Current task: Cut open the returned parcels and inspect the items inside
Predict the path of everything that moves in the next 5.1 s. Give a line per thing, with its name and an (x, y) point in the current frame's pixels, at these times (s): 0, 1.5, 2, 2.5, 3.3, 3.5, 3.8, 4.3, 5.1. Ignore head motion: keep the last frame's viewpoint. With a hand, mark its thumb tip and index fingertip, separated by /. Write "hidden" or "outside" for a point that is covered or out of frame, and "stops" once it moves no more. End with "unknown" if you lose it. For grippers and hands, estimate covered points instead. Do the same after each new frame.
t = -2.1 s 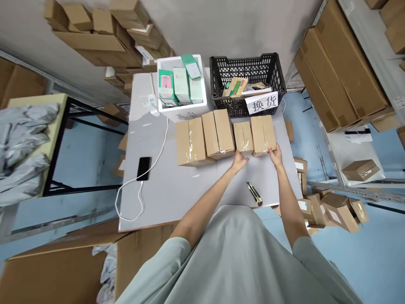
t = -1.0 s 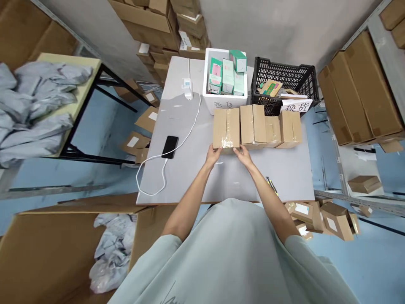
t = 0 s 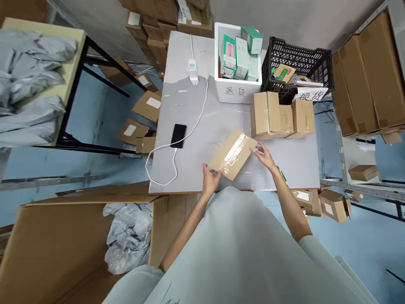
taped cardboard parcel with white label: (233, 155) (258, 140) (273, 143) (254, 153) (239, 161) (238, 153) (238, 148) (239, 165) (239, 159)
left hand: (223, 169)/(206, 161) (253, 147)/(243, 140) unknown
right hand: (252, 149)/(255, 142) (276, 149)/(272, 144) (292, 151)/(288, 145) (274, 163)/(269, 154) (258, 156)/(258, 158) (255, 152)/(255, 150) (255, 158)/(254, 157) (259, 171)/(259, 165) (263, 158)/(259, 154)

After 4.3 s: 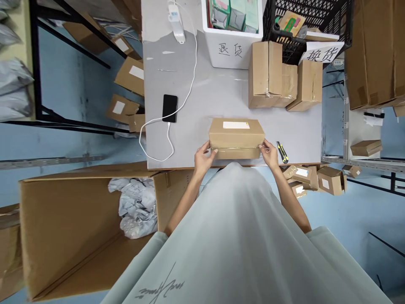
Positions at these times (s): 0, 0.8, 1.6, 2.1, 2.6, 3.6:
taped cardboard parcel with white label: (236, 139) (236, 133) (234, 140) (233, 131) (234, 129) (236, 141)
left hand: (217, 149)/(211, 139) (214, 135)/(211, 133) (217, 143)/(213, 141) (218, 136)/(212, 134) (221, 145)/(216, 142) (208, 144)/(211, 144)
right hand: (258, 145)/(258, 139) (262, 131)/(258, 128) (257, 142)/(256, 140) unknown

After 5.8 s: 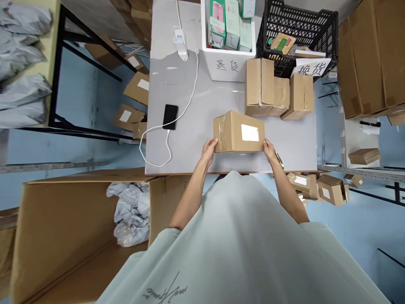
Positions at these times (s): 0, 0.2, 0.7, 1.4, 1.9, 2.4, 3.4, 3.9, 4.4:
taped cardboard parcel with white label: (239, 133) (229, 138) (235, 145) (239, 144) (253, 147) (228, 142) (238, 144) (238, 144) (242, 143)
left hand: (218, 137)/(217, 141) (213, 145)/(208, 145) (225, 150)/(218, 146) (213, 144)/(218, 149) (234, 147)/(231, 148) (210, 149)/(205, 145) (219, 144)/(216, 142) (219, 142)/(221, 148) (222, 149)/(223, 147)
right hand: (263, 139)/(258, 138) (249, 146)/(246, 148) (251, 150)/(251, 144) (254, 151)/(252, 146) (276, 150)/(275, 146) (250, 142)/(244, 144) (258, 147)/(256, 147) (258, 147)/(256, 145) (266, 147)/(261, 148)

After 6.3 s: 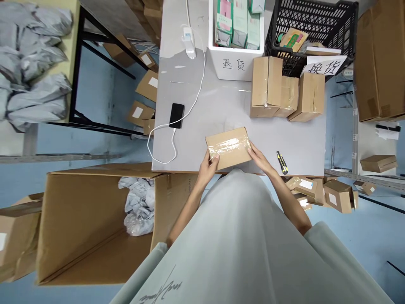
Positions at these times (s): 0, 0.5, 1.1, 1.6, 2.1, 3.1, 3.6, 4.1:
taped cardboard parcel with white label: (229, 149) (244, 147) (227, 149) (243, 147) stops
yellow and black utility knife: (282, 162) (282, 162) (282, 162) (282, 162) (280, 152) (233, 145) (233, 146) (254, 147)
left hand: (219, 154)/(216, 145) (226, 147)/(229, 143) (211, 157)/(210, 150) (229, 153)/(226, 143) (228, 154)/(224, 144) (224, 154)/(228, 139) stops
right hand: (249, 147)/(245, 139) (247, 169)/(258, 146) (250, 154)/(252, 149) (273, 154)/(269, 156) (278, 153)/(281, 150) (237, 146)/(231, 143) (232, 149)/(228, 145) (249, 149)/(243, 148)

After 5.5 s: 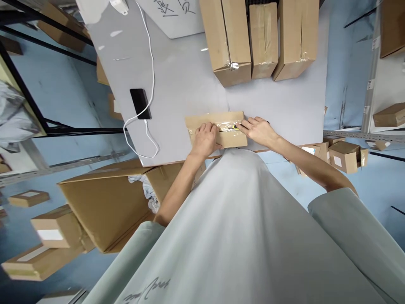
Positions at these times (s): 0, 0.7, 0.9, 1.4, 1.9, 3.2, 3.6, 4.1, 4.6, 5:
yellow and black utility knife: (248, 126) (259, 127) (275, 125) (256, 131) (254, 133) (253, 128) (255, 129) (253, 127) (254, 130) (254, 138)
left hand: (223, 147)/(220, 132) (221, 148)/(219, 134) (220, 149)/(218, 135) (218, 151)/(215, 141) (217, 149)/(215, 135) (215, 134)/(216, 120) (217, 130)/(223, 112) (218, 132)/(223, 108) (219, 134)/(224, 110) (222, 137)/(228, 119)
right hand: (245, 129)/(236, 126) (253, 133)/(243, 129) (270, 130)/(260, 126) (253, 136)/(251, 125) (250, 138)/(249, 128) (251, 134)/(249, 122) (252, 134)/(250, 123) (250, 132)/(249, 120) (252, 135)/(249, 123) (252, 142)/(248, 131)

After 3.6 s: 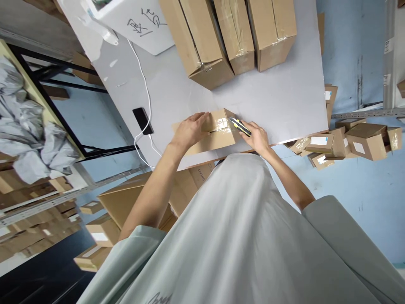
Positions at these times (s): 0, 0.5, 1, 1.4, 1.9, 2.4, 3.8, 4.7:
yellow and black utility knife: (241, 127) (239, 124) (240, 127) (241, 135) (242, 145) (248, 137) (251, 141) (244, 143)
left hand: (205, 134)/(209, 114) (207, 136)/(207, 110) (209, 137)/(209, 112) (213, 140)/(216, 120) (218, 134)/(214, 117) (212, 134)/(212, 116) (227, 148)/(225, 136) (226, 153)/(224, 139)
right hand: (242, 132)/(238, 120) (239, 131)/(237, 118) (242, 133)/(237, 121) (242, 140)/(238, 129) (244, 149)/(238, 138) (249, 142)/(245, 130) (252, 146)/(248, 135) (245, 147)/(240, 136)

